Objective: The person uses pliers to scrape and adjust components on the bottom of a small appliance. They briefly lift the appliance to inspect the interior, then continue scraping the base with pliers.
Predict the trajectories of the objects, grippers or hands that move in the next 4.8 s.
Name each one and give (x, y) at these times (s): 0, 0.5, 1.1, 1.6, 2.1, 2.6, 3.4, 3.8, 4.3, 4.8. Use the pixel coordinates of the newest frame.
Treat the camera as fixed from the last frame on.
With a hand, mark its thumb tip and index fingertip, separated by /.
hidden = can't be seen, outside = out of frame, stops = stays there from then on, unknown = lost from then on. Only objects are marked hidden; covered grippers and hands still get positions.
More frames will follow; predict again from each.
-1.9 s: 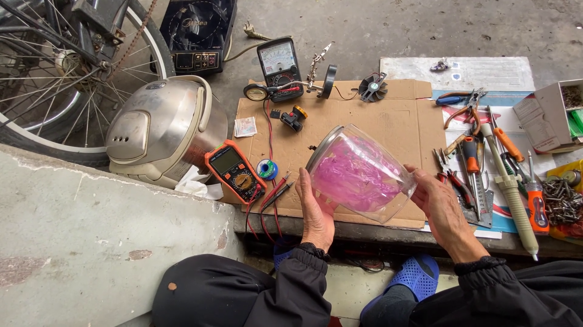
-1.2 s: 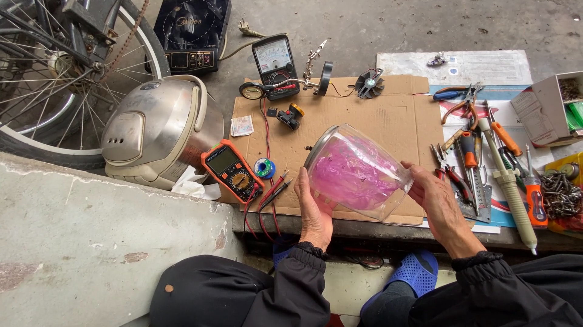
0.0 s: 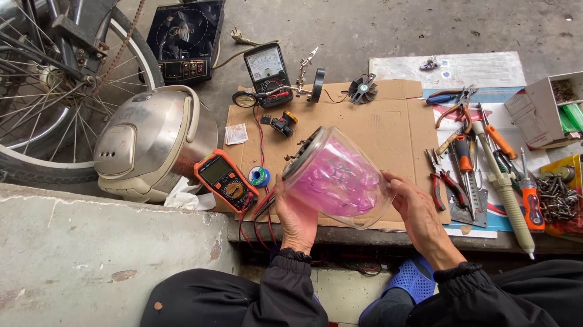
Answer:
glass kettle with pink contents and metal base: (336, 177) (335, 177) (337, 178) (337, 184) (331, 170) (341, 161) (351, 174) (353, 177) (357, 171) (358, 172)
red and grey needle-nose pliers: (441, 178) (441, 178) (441, 178) (441, 178) (441, 178) (441, 178) (439, 174) (439, 177) (435, 180) (388, 227)
left hand: (275, 178)/(289, 163) (276, 172)/(287, 163) (287, 175)/(319, 168) (294, 180)/(331, 178) (277, 171)/(282, 161) (342, 182)/(302, 151) (311, 172)/(311, 162) (325, 163)/(315, 151) (330, 178)/(316, 173) (334, 185)/(313, 157)
right hand: (394, 183)/(380, 171) (392, 178)/(379, 171) (402, 171)/(382, 160) (394, 171)/(370, 158) (385, 168)/(373, 164) (374, 160)/(367, 167) (429, 185)/(452, 181) (433, 186)/(448, 188) (444, 175)/(443, 179) (394, 218)/(373, 231)

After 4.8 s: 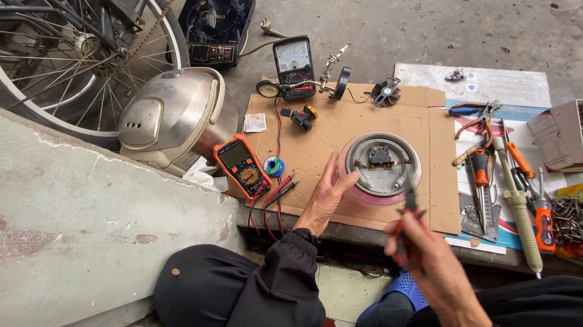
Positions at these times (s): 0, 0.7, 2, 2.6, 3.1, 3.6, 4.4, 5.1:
red and grey needle-nose pliers: (408, 221) (365, 201) (377, 199) (403, 195) (385, 206) (387, 201) (379, 200) (370, 196)
left hand: (356, 177)/(334, 151) (353, 174)/(340, 151) (353, 174)/(341, 151) (354, 174)/(340, 149) (354, 175)/(341, 150) (354, 174)/(341, 151) (354, 174)/(341, 151) (355, 173)/(346, 149)
right hand: (411, 216)/(388, 227) (366, 202)/(344, 202) (382, 201)/(358, 200) (413, 190)/(400, 209) (393, 207)/(374, 209) (398, 201)/(378, 200) (385, 203)/(362, 205) (370, 204)/(350, 208)

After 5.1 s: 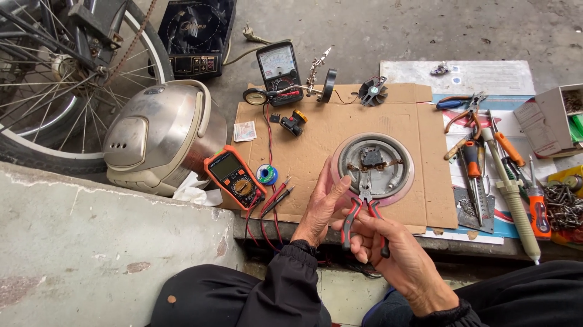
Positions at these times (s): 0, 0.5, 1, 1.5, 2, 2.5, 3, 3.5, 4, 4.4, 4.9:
red and grey needle-nose pliers: (365, 208) (369, 205) (381, 215) (382, 220) (395, 217) (404, 212) (433, 198) (448, 186) (433, 183) (425, 212) (421, 215)
left hand: (348, 181)/(338, 155) (348, 181)/(337, 156) (348, 184)/(332, 158) (353, 180)/(364, 154) (360, 177)/(367, 155) (366, 173)/(367, 154) (371, 176)/(368, 156) (367, 175)/(369, 155) (372, 172)/(368, 155) (363, 176)/(366, 156) (367, 174)/(367, 155)
right hand: (366, 212)/(346, 217) (373, 209)/(351, 213) (386, 216)/(364, 222) (384, 228)/(365, 235) (397, 222)/(378, 226) (406, 219)/(389, 223) (433, 207)/(413, 213) (452, 193)/(436, 212) (434, 191)/(418, 201) (425, 222)/(412, 223) (418, 224)/(406, 229)

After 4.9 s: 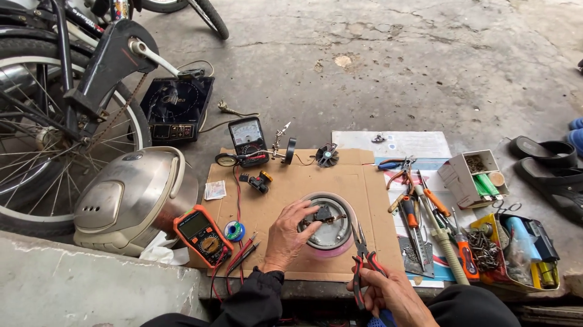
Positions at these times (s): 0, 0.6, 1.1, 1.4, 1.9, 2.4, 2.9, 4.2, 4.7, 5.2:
red and grey needle-nose pliers: (366, 261) (366, 255) (363, 257) (346, 267) (334, 260) (334, 259) (387, 218) (353, 267) (339, 252) (343, 248)
left hand: (318, 225)/(317, 209) (323, 232)/(318, 211) (319, 228)/(320, 210) (316, 224)/(319, 211) (312, 220)/(318, 209) (312, 220)/(318, 208) (315, 216)/(323, 205) (326, 246)/(299, 203) (330, 256)/(301, 205) (337, 254)/(301, 206)
right hand: (364, 270)/(355, 275) (363, 265)/(350, 281) (361, 266)/(349, 282) (348, 272)/(335, 282) (336, 261)/(320, 268) (336, 260)/(322, 272) (385, 217)/(377, 223) (355, 274)/(339, 273) (338, 256)/(326, 261) (345, 246)/(333, 256)

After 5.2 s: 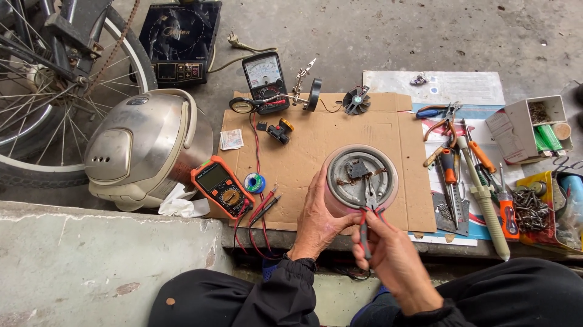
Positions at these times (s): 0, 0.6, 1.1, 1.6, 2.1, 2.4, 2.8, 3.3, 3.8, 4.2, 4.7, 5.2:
red and grey needle-nose pliers: (371, 213) (387, 213) (365, 211) (380, 211) (395, 204) (387, 212) (369, 211) (402, 200) (379, 214) (373, 210) (392, 211) (392, 213)
left hand: (364, 219)/(325, 166) (367, 217)/(327, 164) (355, 214)/(326, 167) (366, 218)/(326, 165) (368, 211)/(333, 147) (360, 214)/(343, 147) (354, 207)/(343, 148) (363, 209)/(346, 147) (362, 211)/(344, 148) (357, 209)/(341, 149) (367, 211)/(340, 149) (367, 210)/(340, 150)
right hand: (373, 212)/(359, 222) (391, 218)/(373, 219) (364, 214)/(347, 213) (382, 209)/(368, 221) (397, 206)/(389, 216) (388, 216)/(369, 215) (370, 212)/(354, 212) (409, 199)/(400, 212) (380, 222)/(363, 215) (374, 216)/(355, 208) (391, 207)/(384, 219) (398, 221)/(377, 219)

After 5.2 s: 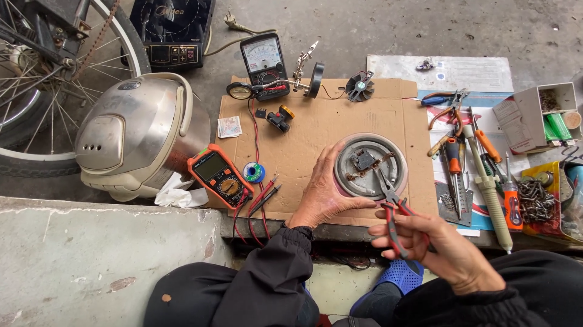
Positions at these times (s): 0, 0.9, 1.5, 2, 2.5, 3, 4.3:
red and grey needle-nose pliers: (396, 209) (375, 206) (366, 203) (410, 195) (399, 211) (379, 204) (417, 184)
right hand: (403, 217)/(381, 215) (377, 210)/(358, 202) (372, 201)/(355, 203) (417, 195)/(408, 210) (404, 214)/(384, 214) (382, 207)/(361, 204) (424, 182)/(419, 204)

